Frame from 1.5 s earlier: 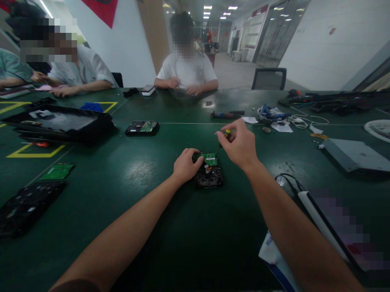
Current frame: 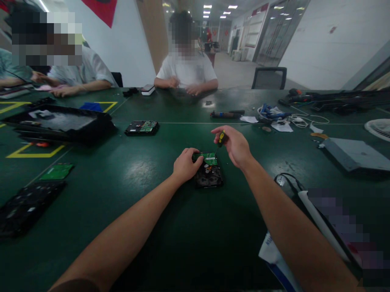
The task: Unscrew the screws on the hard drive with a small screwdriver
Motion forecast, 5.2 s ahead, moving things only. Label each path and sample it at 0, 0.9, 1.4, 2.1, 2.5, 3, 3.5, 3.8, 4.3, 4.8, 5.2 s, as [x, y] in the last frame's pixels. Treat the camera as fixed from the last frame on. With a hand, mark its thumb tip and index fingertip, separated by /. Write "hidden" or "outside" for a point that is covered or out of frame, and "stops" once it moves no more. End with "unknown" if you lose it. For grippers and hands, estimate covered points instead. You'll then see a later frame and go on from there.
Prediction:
right hand: [225, 124]/[214, 132] [217, 129]/[219, 137] [233, 119]/[218, 135] [233, 119]/[218, 133] [222, 126]/[220, 136] [233, 121]/[218, 135] [224, 126]/[215, 135] [221, 128]/[221, 137] [233, 120]/[220, 138] [225, 127]/[217, 136] [224, 126]/[218, 134]

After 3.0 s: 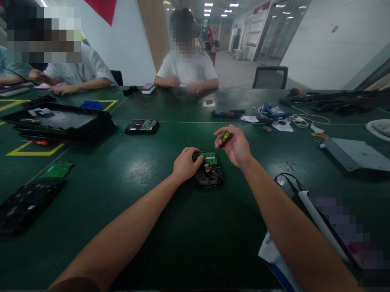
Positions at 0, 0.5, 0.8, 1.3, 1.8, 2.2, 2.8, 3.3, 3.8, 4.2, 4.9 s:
right hand: [233, 120]/[219, 134] [225, 125]/[215, 135] [222, 127]/[221, 136] [234, 119]/[220, 137] [225, 126]/[218, 135] [224, 125]/[218, 133] [229, 121]/[220, 135] [223, 127]/[220, 136] [218, 129]/[213, 138] [232, 119]/[217, 137] [222, 125]/[215, 139]

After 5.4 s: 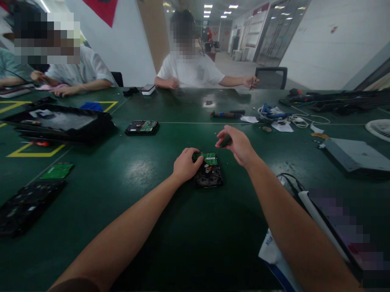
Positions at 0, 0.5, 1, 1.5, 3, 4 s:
right hand: [225, 124]/[220, 136] [232, 121]/[217, 132] [222, 125]/[212, 137] [223, 126]/[220, 138] [223, 133]/[223, 129] [228, 133]/[224, 127]

